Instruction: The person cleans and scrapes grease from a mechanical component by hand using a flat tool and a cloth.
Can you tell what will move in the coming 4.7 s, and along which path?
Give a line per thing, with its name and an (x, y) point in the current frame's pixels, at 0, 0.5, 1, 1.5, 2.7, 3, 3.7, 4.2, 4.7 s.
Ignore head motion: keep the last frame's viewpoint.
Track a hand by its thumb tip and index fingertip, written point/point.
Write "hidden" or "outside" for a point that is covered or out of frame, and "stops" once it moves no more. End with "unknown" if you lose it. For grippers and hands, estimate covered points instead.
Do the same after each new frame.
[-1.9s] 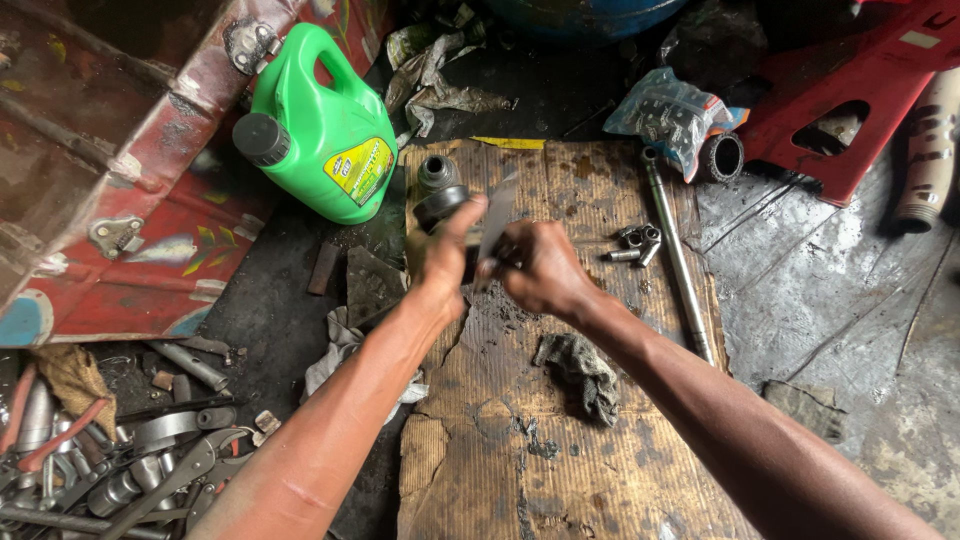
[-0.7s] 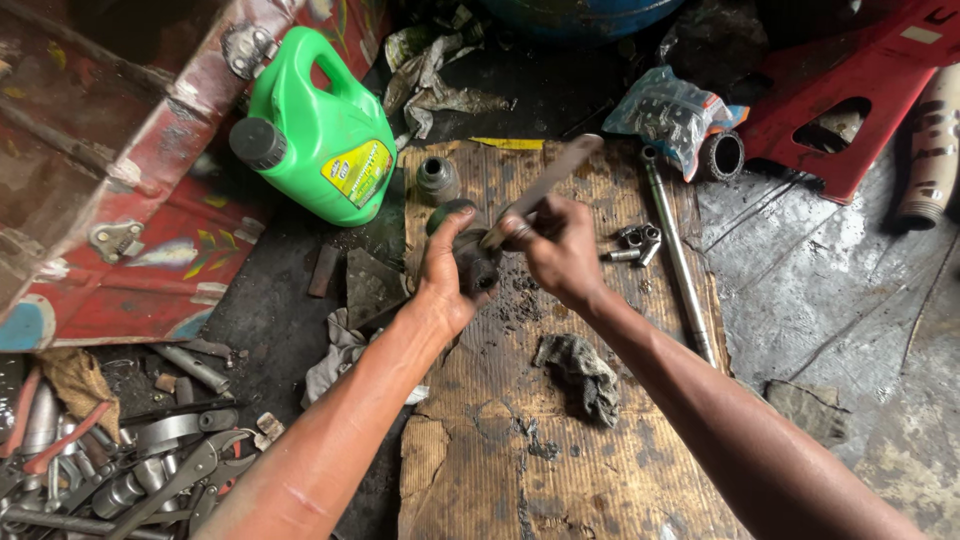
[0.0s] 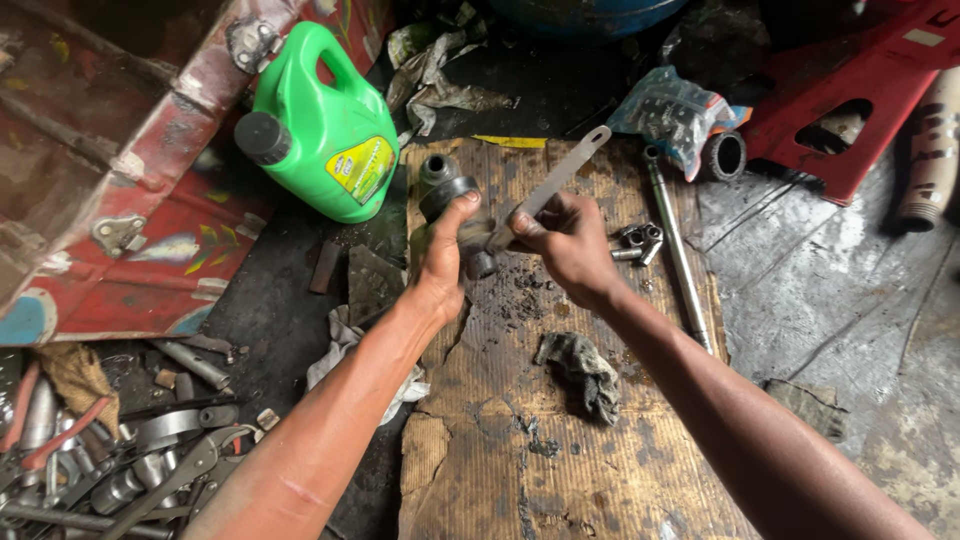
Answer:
flat metal scraper blade: (549, 187) (545, 181) (574, 195) (568, 199) (575, 193) (571, 191) (549, 196) (563, 187) (562, 183)
right hand: (512, 219)/(513, 224) (510, 219)/(510, 218) (538, 208)/(528, 211) (524, 227)/(517, 207) (535, 205)/(530, 208) (526, 207)/(521, 210) (499, 218)/(497, 223) (519, 202)/(517, 204) (517, 202)/(514, 207)

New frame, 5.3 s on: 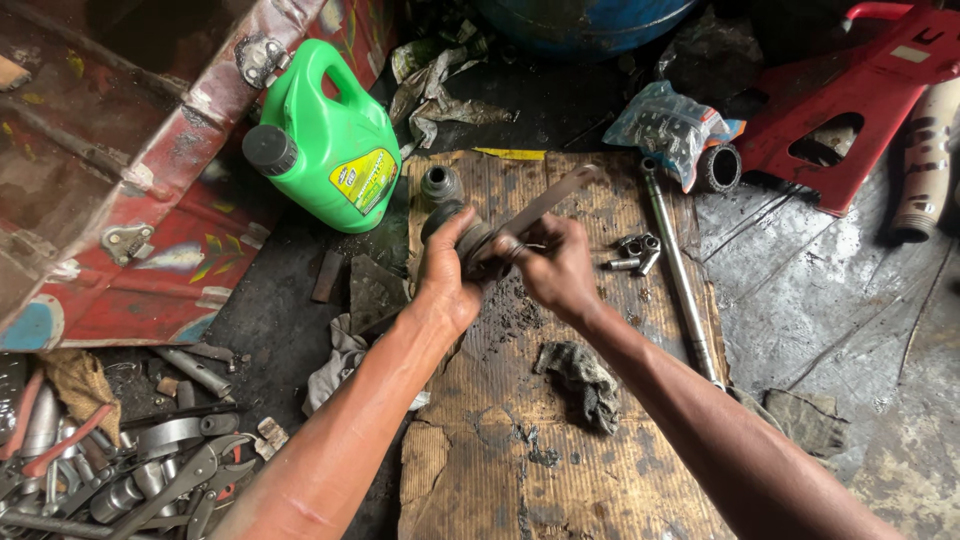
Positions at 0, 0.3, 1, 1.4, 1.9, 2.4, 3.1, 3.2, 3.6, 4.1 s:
flat metal scraper blade: (537, 208) (559, 196) (565, 208) (569, 201) (567, 197) (539, 212) (562, 208) (570, 202) (567, 203) (561, 200)
right hand: (499, 244)/(503, 241) (516, 222)/(516, 220) (518, 222)/(512, 223) (519, 205)/(512, 213) (511, 215)/(508, 214) (500, 235)/(506, 233) (505, 225)/(506, 232) (513, 219)/(511, 221) (514, 222)/(512, 224) (505, 224)/(509, 226)

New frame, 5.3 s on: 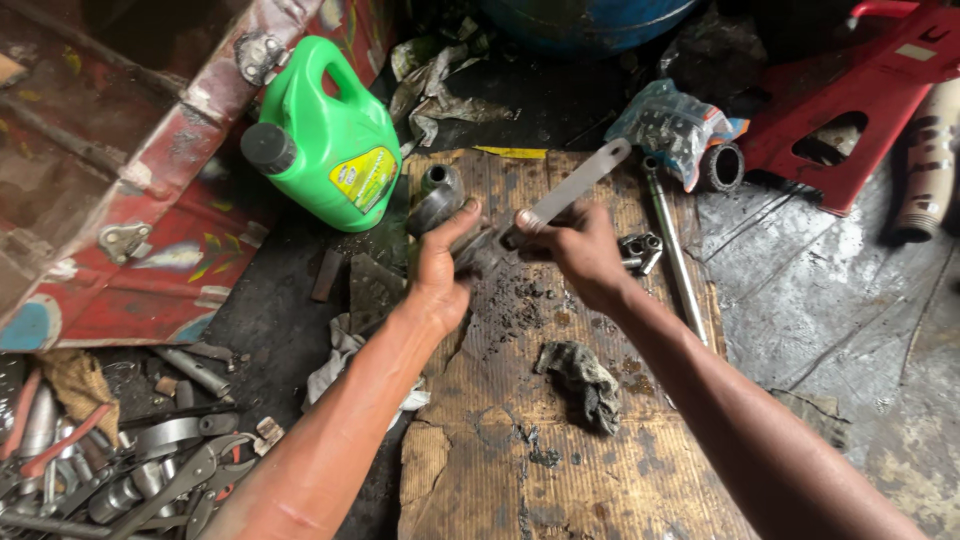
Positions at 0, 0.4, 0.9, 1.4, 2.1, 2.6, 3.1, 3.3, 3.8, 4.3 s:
greasy metal joint with ribbed boot: (459, 237) (458, 241) (447, 247) (450, 237) (459, 245) (450, 248) (456, 262) (463, 261) (461, 249) (462, 249)
flat metal scraper blade: (567, 192) (546, 200) (526, 211) (568, 200) (505, 263) (560, 219) (571, 236) (551, 228) (530, 206) (512, 239)
left hand: (474, 211)/(476, 214) (480, 228)/(470, 219) (470, 224)/(465, 222) (473, 214)/(461, 204) (469, 213)/(470, 219) (456, 227)/(457, 221) (466, 245)/(463, 244) (471, 239)/(474, 239) (483, 228)/(478, 230) (481, 227)/(481, 232)
right hand: (523, 220)/(523, 227) (507, 239)/(502, 248) (492, 249)/(499, 242) (520, 237)/(524, 233) (516, 291)/(498, 293) (529, 249)/(533, 259) (546, 249)/(550, 241) (546, 258)/(553, 222) (505, 243)/(504, 240) (505, 263)/(510, 261)

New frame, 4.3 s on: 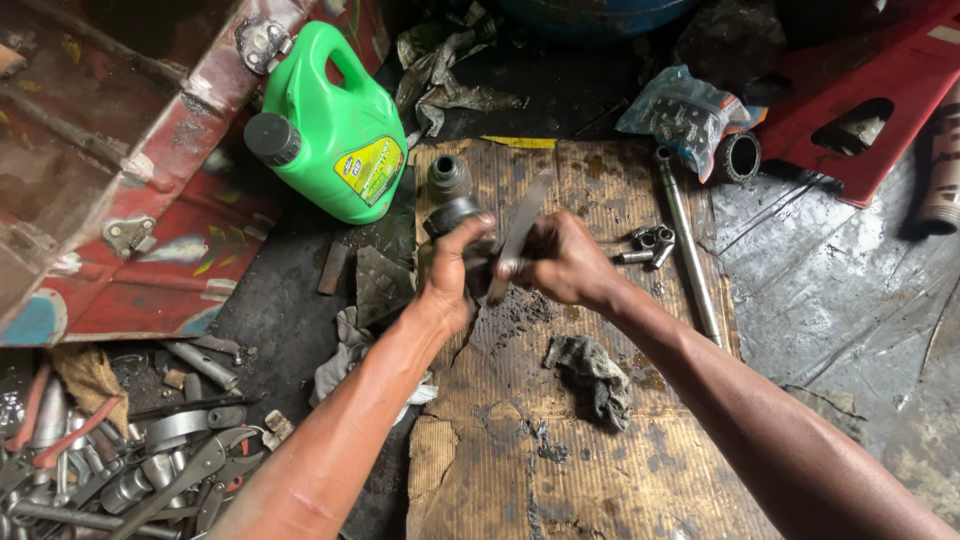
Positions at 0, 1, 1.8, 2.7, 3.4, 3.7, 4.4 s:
flat metal scraper blade: (518, 235) (528, 217) (519, 236) (533, 224) (541, 221) (527, 213) (555, 200)
right hand: (510, 260)/(515, 258) (510, 253)/(512, 248) (512, 243)/(506, 242) (514, 247)/(523, 249) (516, 263)/(522, 258) (513, 247)/(515, 243) (530, 236)/(535, 236)

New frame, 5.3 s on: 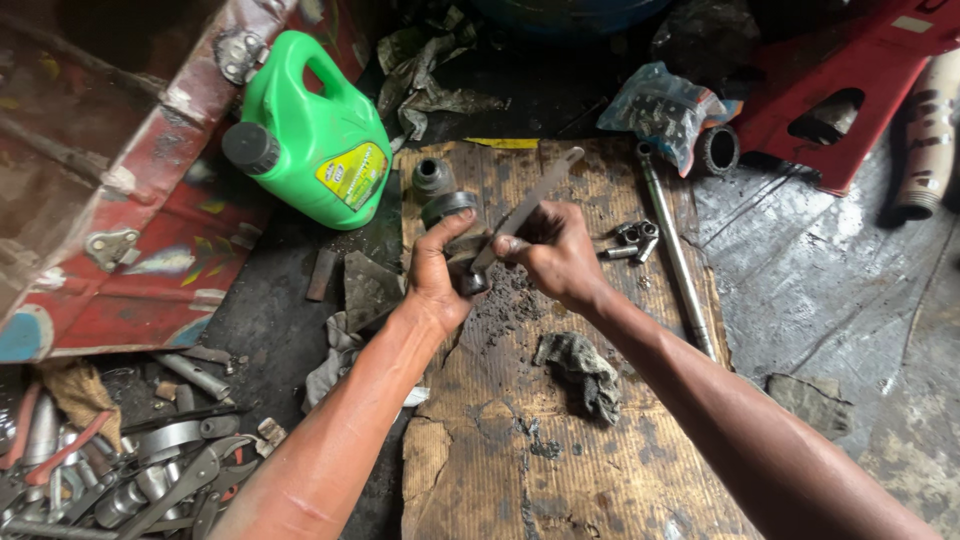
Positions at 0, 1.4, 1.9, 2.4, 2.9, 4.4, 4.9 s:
flat metal scraper blade: (526, 208) (521, 195) (516, 201) (515, 203) (517, 204) (550, 197) (539, 200)
left hand: (465, 215)/(474, 222) (471, 207)/(478, 228) (470, 212)/(474, 224) (471, 206)/(477, 216) (473, 210)/(474, 222) (422, 216)/(457, 231) (419, 218)/(451, 229)
right hand: (494, 241)/(500, 239) (497, 225)/(499, 225) (490, 237)/(495, 236) (492, 238)/(495, 239) (492, 238)/(500, 238) (509, 224)/(508, 224) (498, 224)/(498, 226)

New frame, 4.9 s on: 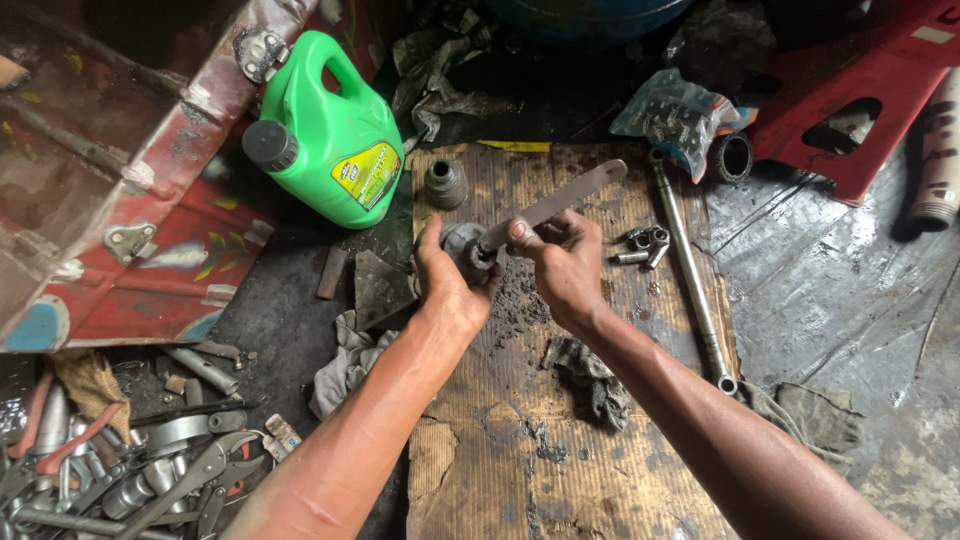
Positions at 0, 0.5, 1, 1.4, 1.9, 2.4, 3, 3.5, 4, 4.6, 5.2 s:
greasy metal joint with ribbed boot: (466, 252) (464, 253) (465, 252) (464, 258) (469, 251) (462, 242) (507, 298) (524, 291) (508, 271) (474, 252) (473, 256)
flat metal scraper blade: (552, 204) (507, 235) (510, 245) (517, 218) (563, 204) (580, 208) (604, 321) (602, 270) (577, 238) (577, 237) (600, 358)
dark greasy rag: (594, 380) (594, 380) (594, 380) (594, 380) (594, 380) (594, 380) (591, 383) (557, 356) (529, 309) (517, 290) (525, 285)
left hand: (431, 220)/(462, 231) (439, 211)/(472, 236) (449, 207)/(473, 235) (458, 218)/(477, 245) (447, 209)/(470, 229) (455, 206)/(469, 217) (515, 270)/(524, 280) (534, 262)/(537, 270) (532, 257)/(506, 240) (477, 226)/(483, 229) (453, 218)/(486, 228)
right hand: (511, 227)/(510, 229) (532, 258)/(508, 259) (525, 264)/(505, 276) (536, 246)/(510, 247) (534, 237)/(536, 234) (549, 233)/(544, 239) (599, 343)/(600, 338) (572, 307)/(569, 306) (550, 265)/(537, 275) (546, 259)/(540, 269) (520, 307)/(519, 267)

